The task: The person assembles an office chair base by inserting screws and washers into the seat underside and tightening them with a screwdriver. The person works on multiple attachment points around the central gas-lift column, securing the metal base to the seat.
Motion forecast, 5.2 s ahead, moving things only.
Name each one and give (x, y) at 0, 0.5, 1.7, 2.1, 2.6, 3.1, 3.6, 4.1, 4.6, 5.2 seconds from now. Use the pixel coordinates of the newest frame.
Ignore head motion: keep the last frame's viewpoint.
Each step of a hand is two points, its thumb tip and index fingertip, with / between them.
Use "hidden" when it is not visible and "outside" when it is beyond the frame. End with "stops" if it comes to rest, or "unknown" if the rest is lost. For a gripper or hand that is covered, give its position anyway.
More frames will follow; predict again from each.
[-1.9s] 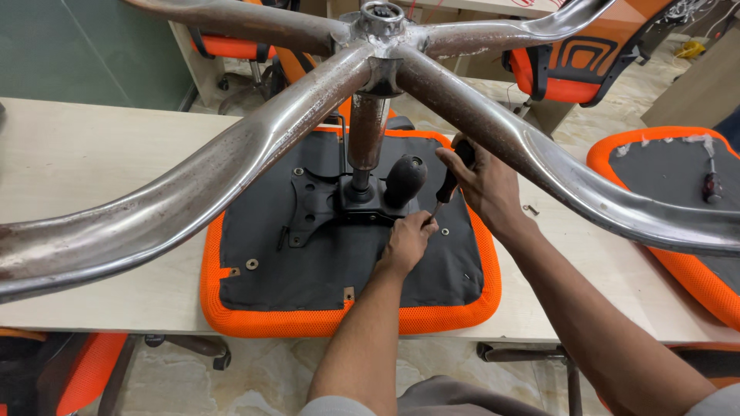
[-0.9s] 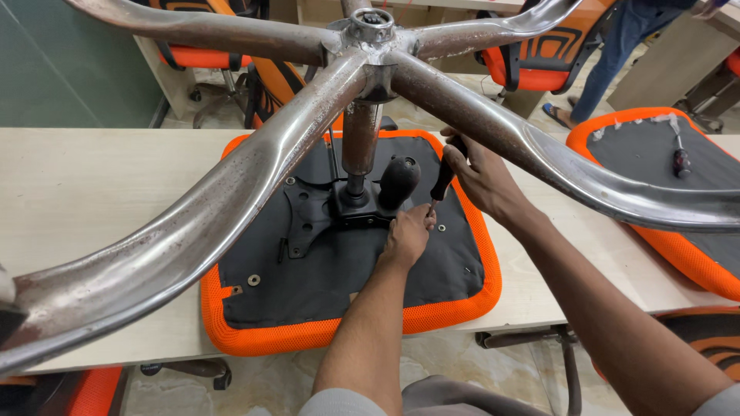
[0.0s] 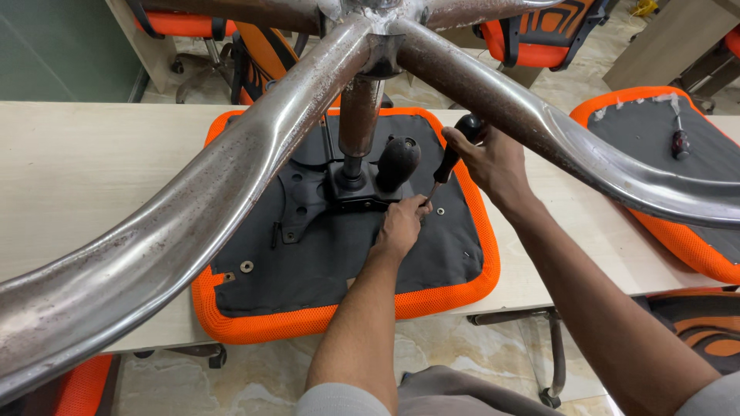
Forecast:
black-handled screwdriver: (446, 165) (446, 165) (443, 162) (444, 162) (446, 163) (428, 162) (427, 163) (438, 166) (423, 166) (425, 167)
left hand: (427, 206)/(427, 208) (429, 207)/(429, 212) (424, 206)/(426, 212) (425, 207)/(426, 212) (424, 207)/(426, 211) (424, 206)/(426, 207) (423, 204)/(420, 214) (423, 206)/(421, 211) (431, 237)/(410, 196) (430, 248)/(415, 210)
right hand: (445, 134)/(461, 122) (440, 138)/(462, 134) (453, 139)/(444, 118) (449, 138)/(467, 137) (443, 132)/(460, 120) (424, 138)/(426, 121) (431, 136)/(427, 131) (447, 142)/(451, 135) (422, 142)/(424, 119) (420, 149)/(423, 128)

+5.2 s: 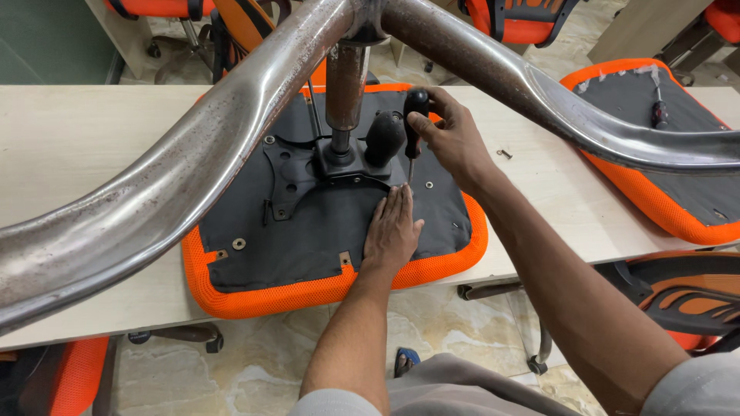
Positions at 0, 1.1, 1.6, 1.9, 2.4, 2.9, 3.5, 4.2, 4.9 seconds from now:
black-handled screwdriver: (414, 139) (434, 151) (391, 203) (392, 218) (372, 251) (382, 246) stops
black screw: (266, 213) (266, 213) (266, 213) (266, 213) (266, 213) (256, 219) (294, 225) (290, 202) (278, 214)
metal washer: (238, 243) (238, 243) (238, 243) hidden hidden hidden (274, 216) stops
left hand: (423, 221)/(406, 184) (418, 228)/(407, 192) (371, 223)/(377, 216) (268, 223)/(263, 209) (242, 240)/(230, 221) (251, 247)/(242, 248) (274, 210)/(268, 210) (281, 217)/(273, 207) (284, 217)/(274, 205)
right hand: (408, 120)/(410, 98) (441, 120)/(447, 104) (429, 143)/(441, 127) (442, 174)/(434, 177) (404, 208)/(426, 192) (278, 225)/(256, 209) (308, 224)/(309, 217) (300, 196)/(297, 194) (289, 202)/(290, 196)

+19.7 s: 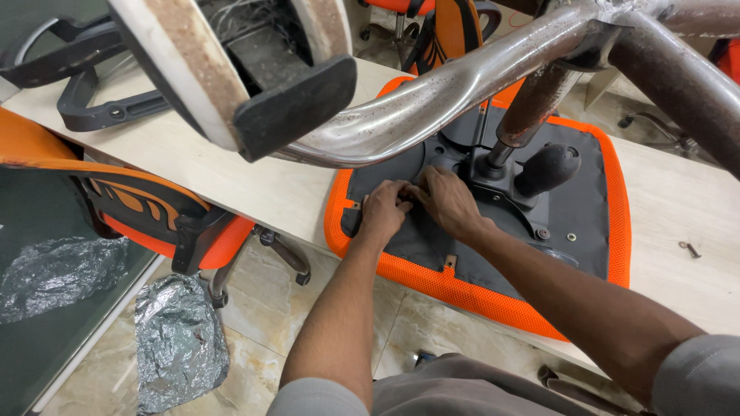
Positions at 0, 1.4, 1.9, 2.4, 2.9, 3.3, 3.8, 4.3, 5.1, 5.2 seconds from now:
black-handled screwdriver: (553, 255) (553, 255) (553, 255) (553, 255) (553, 255) (553, 255) (553, 255) (487, 223) (490, 157) (481, 153)
left hand: (408, 206)/(408, 184) (407, 206)/(407, 184) (408, 205)/(407, 184) (407, 204)/(406, 182) (408, 205)/(408, 185) (407, 204)/(407, 184) (414, 201)/(408, 189) (423, 204)/(423, 177) (431, 192)/(421, 170) (421, 202)/(414, 184)
right hand: (411, 191)/(424, 186) (410, 191)/(417, 188) (411, 193)/(419, 185) (411, 194)/(411, 183) (412, 193)/(420, 189) (411, 192)/(423, 189) (447, 216)/(460, 202) (478, 243)/(488, 232) (476, 127)/(474, 139) (476, 118)/(478, 127)

